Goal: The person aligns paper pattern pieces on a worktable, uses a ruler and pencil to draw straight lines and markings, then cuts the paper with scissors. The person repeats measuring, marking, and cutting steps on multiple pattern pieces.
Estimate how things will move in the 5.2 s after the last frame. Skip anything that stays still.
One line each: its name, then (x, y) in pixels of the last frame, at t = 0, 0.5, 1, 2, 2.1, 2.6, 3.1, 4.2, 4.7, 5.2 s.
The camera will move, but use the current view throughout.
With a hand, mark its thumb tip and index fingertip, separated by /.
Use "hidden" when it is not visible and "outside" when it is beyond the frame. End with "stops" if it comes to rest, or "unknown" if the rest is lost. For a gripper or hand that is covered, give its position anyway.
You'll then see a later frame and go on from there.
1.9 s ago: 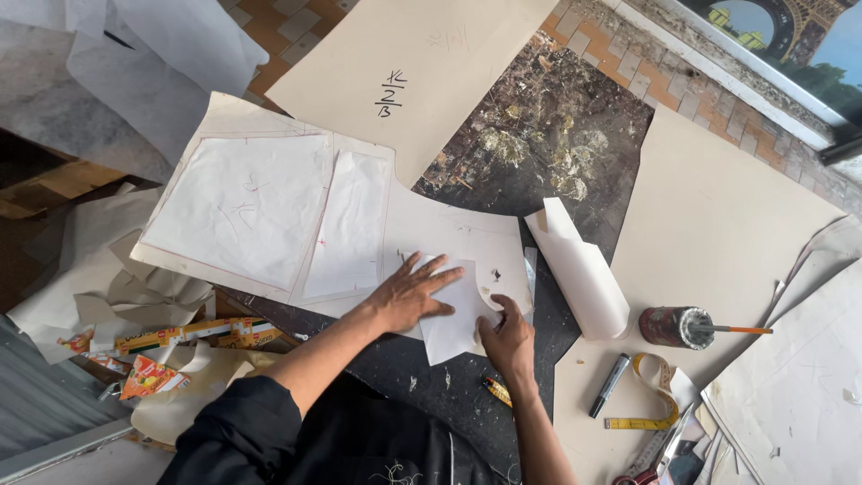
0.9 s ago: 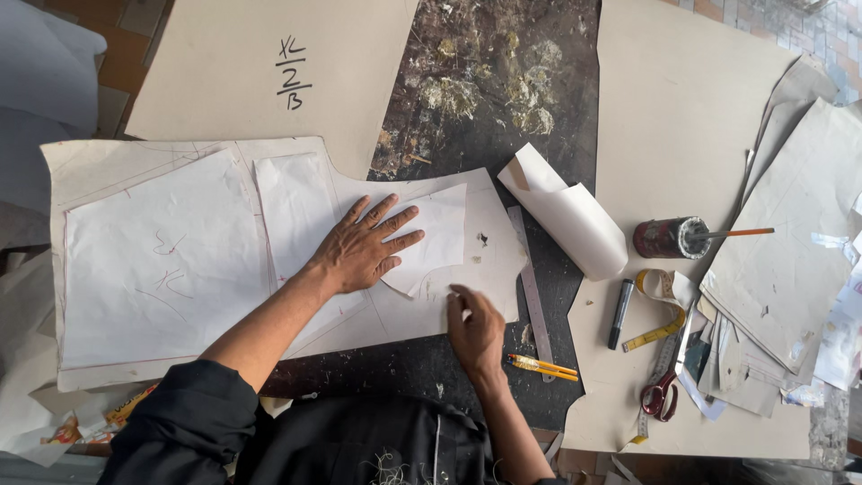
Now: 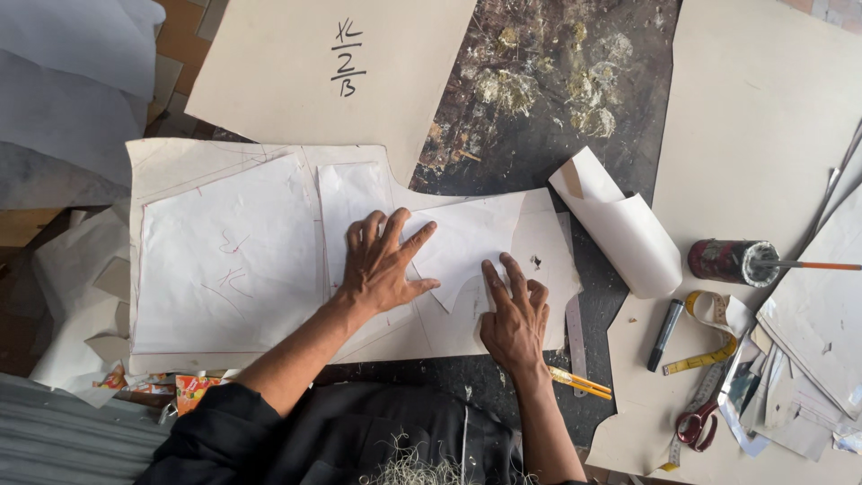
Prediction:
small white paper pattern piece: (462, 247) (468, 250) (475, 247) (484, 255) (495, 256) (495, 305) (538, 359) (547, 332) (546, 324) (512, 336)
left hand: (433, 290)/(427, 231) (430, 289)/(425, 233) (430, 289)/(430, 233) (429, 296)/(425, 237) (431, 294)/(426, 237) (421, 292)/(422, 227) (435, 278)/(481, 261) (457, 249)/(473, 240) (452, 247)/(469, 235) (463, 313)/(435, 309)
right hand: (497, 319)/(487, 268) (473, 289)/(498, 260) (477, 276)/(506, 241) (483, 275)/(503, 245) (546, 267)/(551, 248) (700, 285)/(787, 286) (611, 362)/(635, 346) (559, 345)/(562, 321) (571, 347)/(584, 322) (577, 340)/(588, 320)

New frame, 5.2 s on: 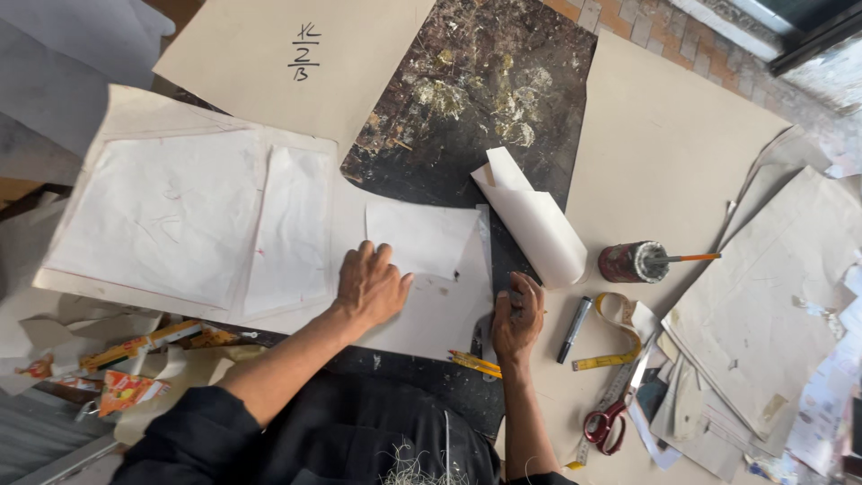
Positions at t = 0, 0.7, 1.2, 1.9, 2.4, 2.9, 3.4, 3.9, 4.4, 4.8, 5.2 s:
small white paper pattern piece: (418, 238) (438, 232) (382, 241) (382, 241) (353, 243) (341, 212) (340, 271) (357, 264) (327, 276) (329, 244) (363, 341)
dark red glue can: (633, 263) (633, 263) (602, 304) (524, 285) (527, 303) stops
orange-handled glue brush: (686, 257) (686, 257) (661, 317) (658, 312) (574, 377) (569, 340) (412, 239) (414, 302) (586, 323) (575, 322) (576, 309)
left hand: (409, 283)/(385, 282) (411, 280)/(399, 240) (485, 325)/(493, 300) (536, 328)/(529, 257) (373, 242)/(338, 197) (364, 245)/(373, 241) (385, 325)/(382, 317) (370, 316)/(371, 314) (335, 287)/(331, 281) (316, 233)/(316, 239) (402, 339)/(402, 334)
right hand: (509, 296)/(517, 277) (556, 285)/(585, 271) (589, 313)/(658, 285) (683, 334)/(656, 327) (605, 372)/(602, 373) (594, 364)/(576, 354) (403, 240)/(407, 237) (409, 295)/(416, 294) (603, 317)/(596, 318) (554, 323)/(598, 322) (432, 362)/(454, 301)

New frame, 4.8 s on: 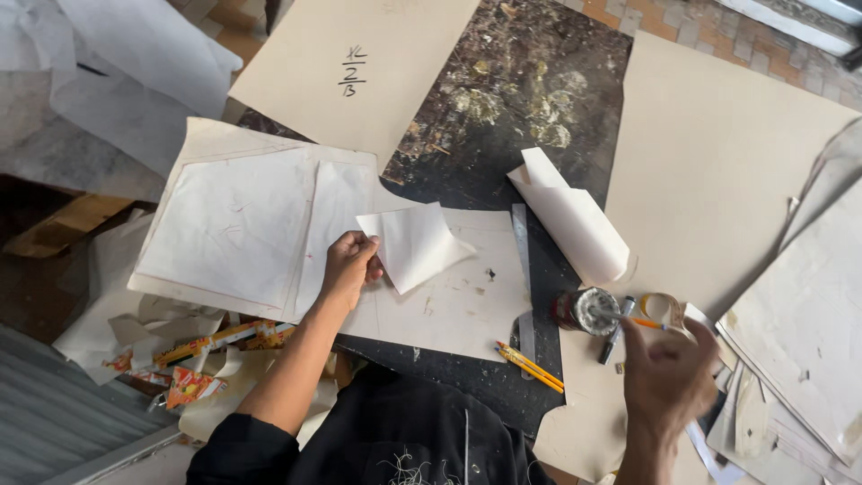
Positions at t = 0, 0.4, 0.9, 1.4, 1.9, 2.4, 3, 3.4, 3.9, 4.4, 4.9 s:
small white paper pattern piece: (415, 244) (459, 331) (393, 237) (381, 205) (399, 198) (400, 202) (404, 222) (454, 247) (467, 241) (425, 210) (431, 215)
orange-handled glue brush: (640, 321) (640, 302) stops
left hand: (381, 235)/(379, 241) (468, 335)/(466, 331) (395, 224)/(386, 228) (380, 219)/(371, 223) (395, 217)/(385, 219) (382, 230)/(375, 234) (423, 221)/(416, 220) (499, 251)/(494, 247) (489, 239)/(481, 237) (380, 279)/(370, 267) (405, 303)/(398, 321)
right hand: (617, 321)/(664, 321) (494, 359)/(516, 300) (459, 276)/(470, 268) (446, 259)/(468, 255) (492, 270)/(499, 271) (477, 263)/(495, 254) (456, 322)/(467, 313) (438, 344)/(452, 345) (457, 346)/(467, 342) (477, 231)/(485, 221) (465, 216)/(473, 205)

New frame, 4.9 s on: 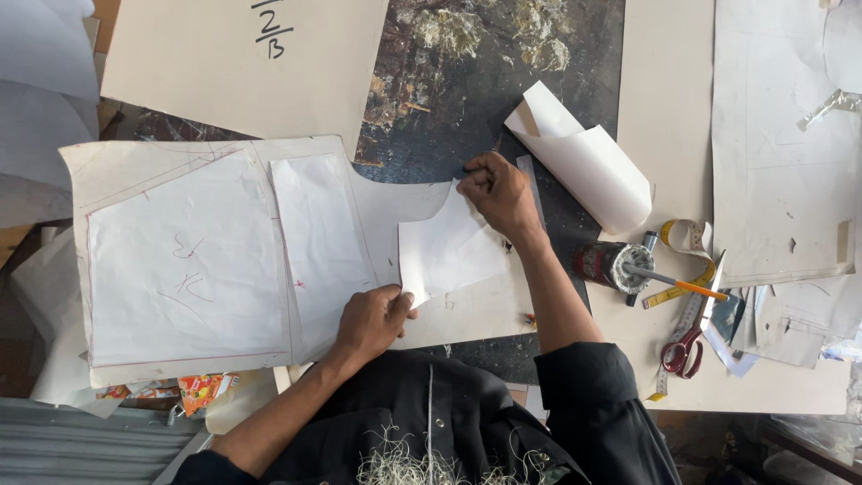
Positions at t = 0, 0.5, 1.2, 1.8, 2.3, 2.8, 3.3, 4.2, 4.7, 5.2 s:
small white paper pattern piece: (448, 251) (425, 256) (430, 257) (434, 253) (436, 252) (445, 258) (461, 248) (463, 238) stops
pair of yellow pencils: (528, 321) (528, 321) (528, 321) (528, 321) (528, 321) (528, 321) (528, 321) (572, 325) (564, 343) (508, 355)
steel ruler: (532, 195) (532, 195) (532, 195) (532, 195) (532, 195) (532, 195) (532, 195) (532, 195) (661, 316) (546, 320)
left hand: (414, 298)/(409, 314) (435, 316)/(434, 336) (400, 270)/(409, 219) (404, 274)/(405, 210) (405, 270)/(404, 208) (410, 270)/(415, 210) (483, 277)/(478, 209) (450, 303)/(467, 245) (462, 287)/(494, 251) (452, 226)/(467, 179)
right hand: (465, 186)/(471, 168) (389, 194)/(391, 181) (435, 296)/(454, 252) (444, 304)/(468, 244) (445, 301)/(469, 242) (440, 308)/(478, 240) (455, 271)/(484, 229) (563, 334)/(574, 321) (550, 343)/(559, 338) (458, 344)/(465, 336)

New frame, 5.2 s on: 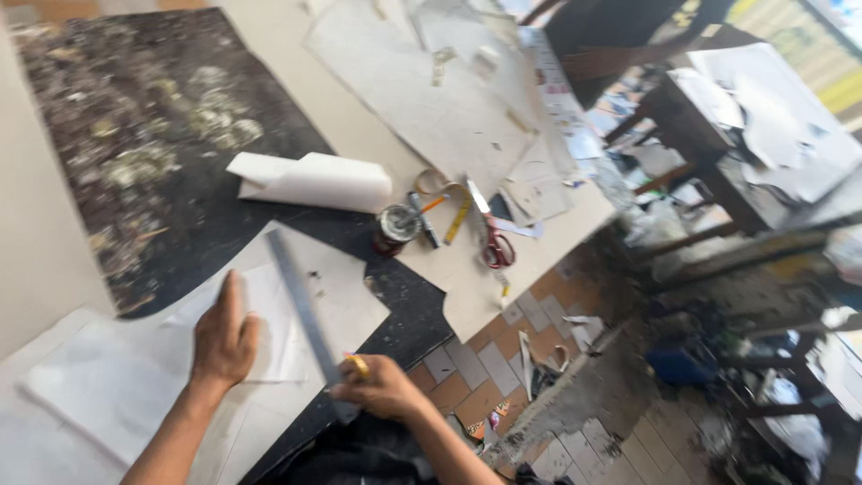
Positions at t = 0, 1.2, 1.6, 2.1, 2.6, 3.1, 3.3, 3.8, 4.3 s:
pair of yellow pencils: (357, 366) hidden (496, 344) (676, 280) (371, 386) (358, 389) (365, 390) stops
steel ruler: (308, 323) hidden hidden (266, 318) (307, 312) (316, 301) (322, 300) (324, 297) (325, 290)
right hand: (331, 394)/(337, 382) (419, 356)/(412, 354) (463, 350)/(455, 350) (678, 277)/(663, 271) (363, 389)/(361, 364) (350, 394)/(356, 372) (354, 393)/(361, 375) stops

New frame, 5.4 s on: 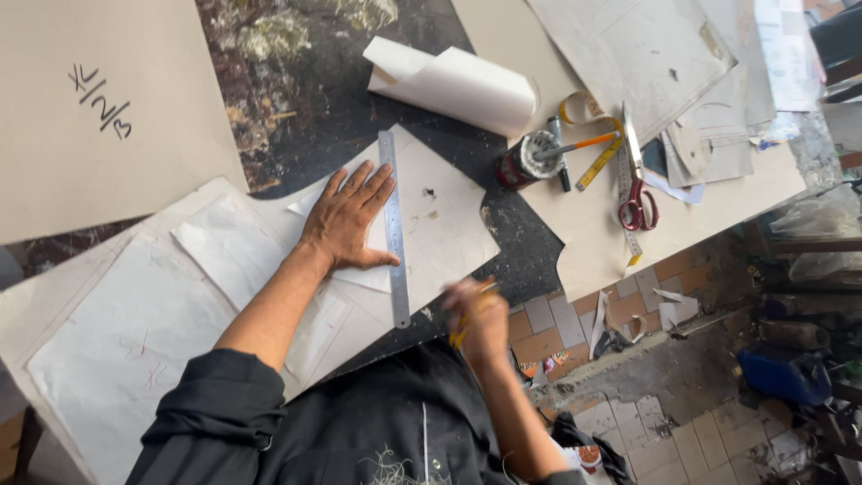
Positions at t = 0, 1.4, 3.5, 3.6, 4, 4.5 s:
small white paper pattern piece: (354, 222) (354, 222) (354, 222) (354, 222) (324, 244) (244, 289)
large cardboard pattern with white sheets attached: (229, 290) (229, 290) (229, 290) (229, 290) (176, 218) (107, 250)
pair of yellow pencils: (467, 317) (433, 233) (381, 302) (383, 318) (498, 251) (375, 271)
steel ruler: (393, 229) (392, 227) (373, 229) (355, 248) (439, 189) (307, 252)
right hand: (462, 280)/(447, 284) (428, 243)/(437, 231) (391, 316)/(397, 314) (389, 333)/(391, 325) (474, 271)/(495, 279) (376, 304)/(393, 293)

